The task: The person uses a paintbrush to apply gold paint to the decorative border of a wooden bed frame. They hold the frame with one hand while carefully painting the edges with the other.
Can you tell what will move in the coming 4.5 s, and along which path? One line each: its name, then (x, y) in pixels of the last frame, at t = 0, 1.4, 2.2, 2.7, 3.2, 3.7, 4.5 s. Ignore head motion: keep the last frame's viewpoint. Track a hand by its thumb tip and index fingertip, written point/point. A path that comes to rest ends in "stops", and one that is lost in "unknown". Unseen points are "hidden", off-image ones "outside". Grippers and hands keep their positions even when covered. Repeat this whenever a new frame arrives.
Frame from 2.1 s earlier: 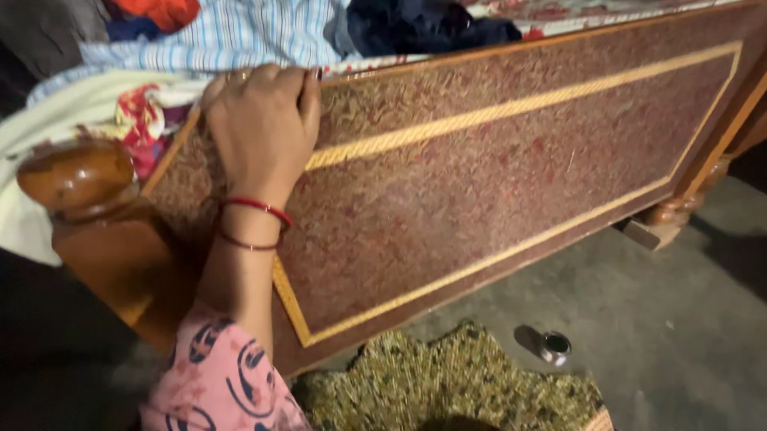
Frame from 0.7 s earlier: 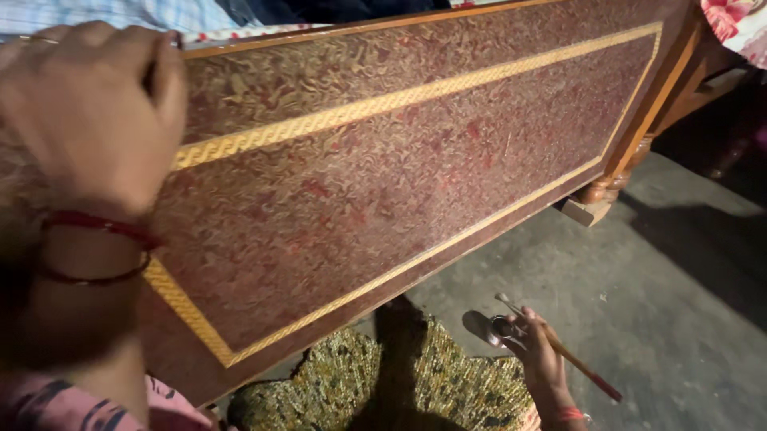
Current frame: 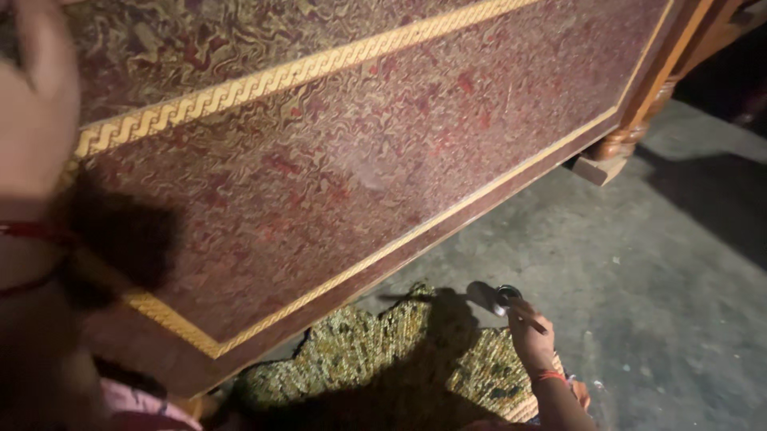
yellow paintbrush with red end: (524, 315) (541, 320) (531, 317) (326, 280) (261, 294) (255, 281) outside
left hand: (47, 54)/(17, 17) (48, 58)/(40, 50) outside outside outside outside outside
right hand: (512, 307)/(514, 298) (527, 306)/(522, 300) (515, 300)/(517, 286) (307, 262)/(294, 227) (226, 285)/(210, 238) (205, 247)/(191, 210) outside

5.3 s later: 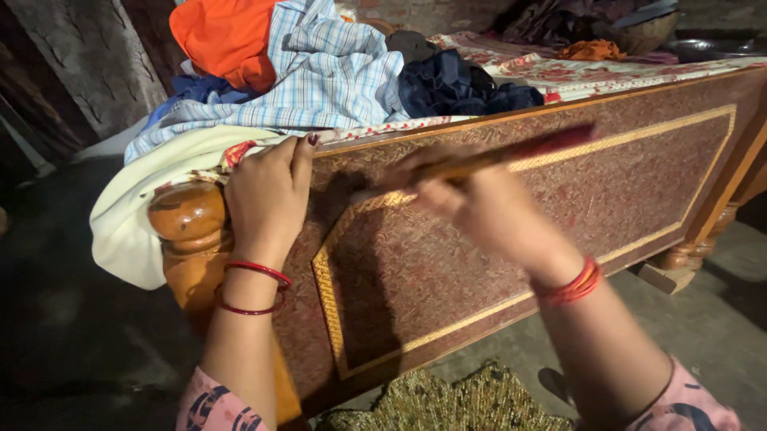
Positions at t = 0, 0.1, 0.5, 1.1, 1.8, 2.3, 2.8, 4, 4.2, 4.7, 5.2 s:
yellow paintbrush with red end: (461, 166) (512, 139) (446, 152) (413, 246) (397, 315) (350, 377) (355, 386) (475, 276) (565, 227) (617, 188) (610, 117)
right hand: (416, 181)/(403, 177) (455, 157)/(446, 162) (401, 176)/(398, 179) (366, 232)/(363, 225) (362, 301)/(354, 282) (350, 360)/(336, 335) (351, 381)/(327, 362) (460, 259)/(448, 250) (525, 208)/(519, 202) (577, 179)/(566, 168) (568, 142)/(564, 124)

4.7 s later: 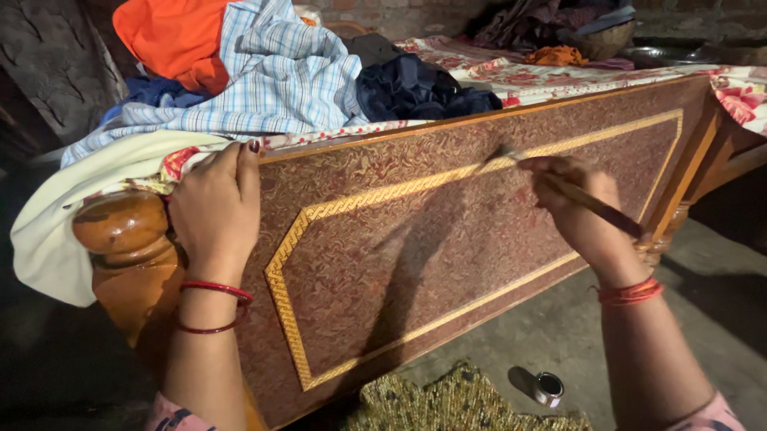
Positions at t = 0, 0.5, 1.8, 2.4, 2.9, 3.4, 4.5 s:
yellow paintbrush with red end: (566, 190) (556, 122) (582, 84) (625, 97) (626, 105) (588, 188) (439, 321)
left hand: (249, 151)/(245, 156) (248, 151)/(244, 154) (244, 151)/(240, 157) (332, 138)/(299, 166) (335, 136)/(313, 155) (316, 142)/(308, 152) (276, 142)/(273, 157)
right hand: (529, 183)/(518, 172) (518, 146)/(513, 129) (540, 114)/(537, 110) (585, 113)/(581, 105) (590, 122)/(590, 114) (547, 178)/(543, 170) (436, 309)/(424, 297)

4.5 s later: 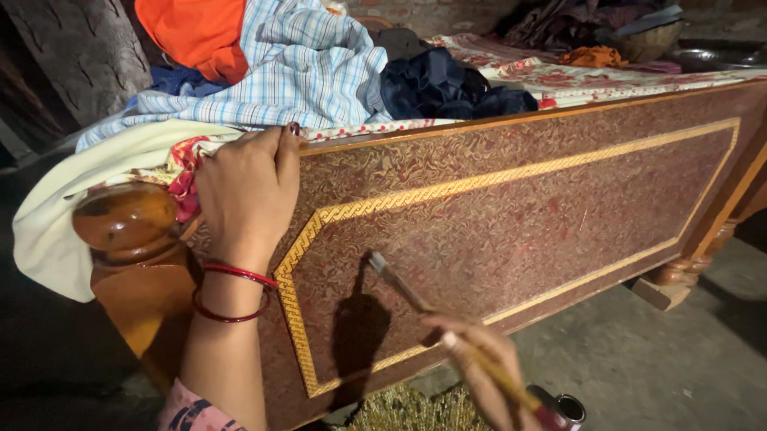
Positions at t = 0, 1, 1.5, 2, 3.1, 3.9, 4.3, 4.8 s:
yellow paintbrush with red end: (459, 341) (517, 315) (518, 304) (463, 317) (526, 307) (425, 360) (411, 376) (445, 368)
right hand: (456, 328)/(444, 312) (480, 288)/(478, 267) (479, 272)/(467, 260) (448, 299)/(436, 283) (497, 285)/(492, 264) (407, 352)/(400, 328) (449, 374)/(428, 333) (429, 357)/(423, 339)

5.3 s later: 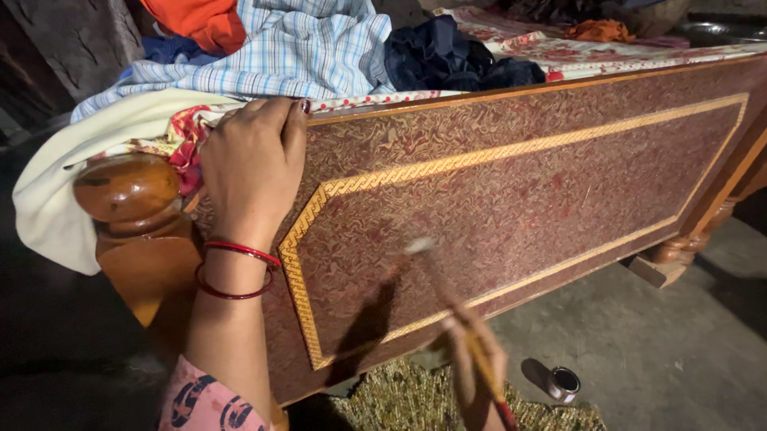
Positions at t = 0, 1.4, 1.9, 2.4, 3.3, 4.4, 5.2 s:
yellow paintbrush with red end: (467, 333) (476, 324) (433, 356) (468, 341) (487, 337) (416, 323) (372, 328)
left hand: (299, 106)/(287, 118) (409, 374)/(394, 340) (416, 348)/(393, 297) (415, 371)/(408, 309) (426, 372)/(403, 310) (445, 372)/(414, 312) (438, 374)/(402, 314)
right hand: (452, 328)/(449, 309) (450, 314)/(451, 287) (421, 345)/(416, 314) (448, 326)/(448, 297) (458, 329)/(461, 304) (423, 343)/(429, 308) (422, 363)/(412, 333)

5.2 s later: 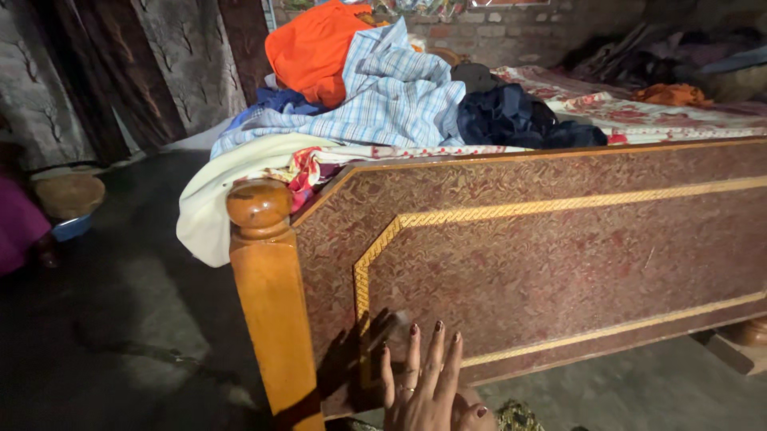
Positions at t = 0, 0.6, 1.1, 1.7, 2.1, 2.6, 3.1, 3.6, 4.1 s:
yellow paintbrush with red end: (419, 353) (520, 407) (530, 421) outside outside outside outside (534, 430) (562, 418)
left hand: (481, 401)/(451, 337) (452, 404)/(427, 338) (429, 399)/(417, 348) (423, 415)/(417, 349) (409, 413)/(405, 348) (410, 413)/(408, 350) (413, 412)/(411, 349) (424, 415)/(425, 351) (435, 418)/(437, 353)
right hand: (465, 394)/(457, 364) (507, 402)/(505, 376) (516, 404)/(506, 390) (479, 418)/(471, 406) (508, 420)/(504, 406) (519, 419)/(511, 410) (515, 418)/(507, 406) (525, 414)/(508, 409) (546, 397)/(531, 393)

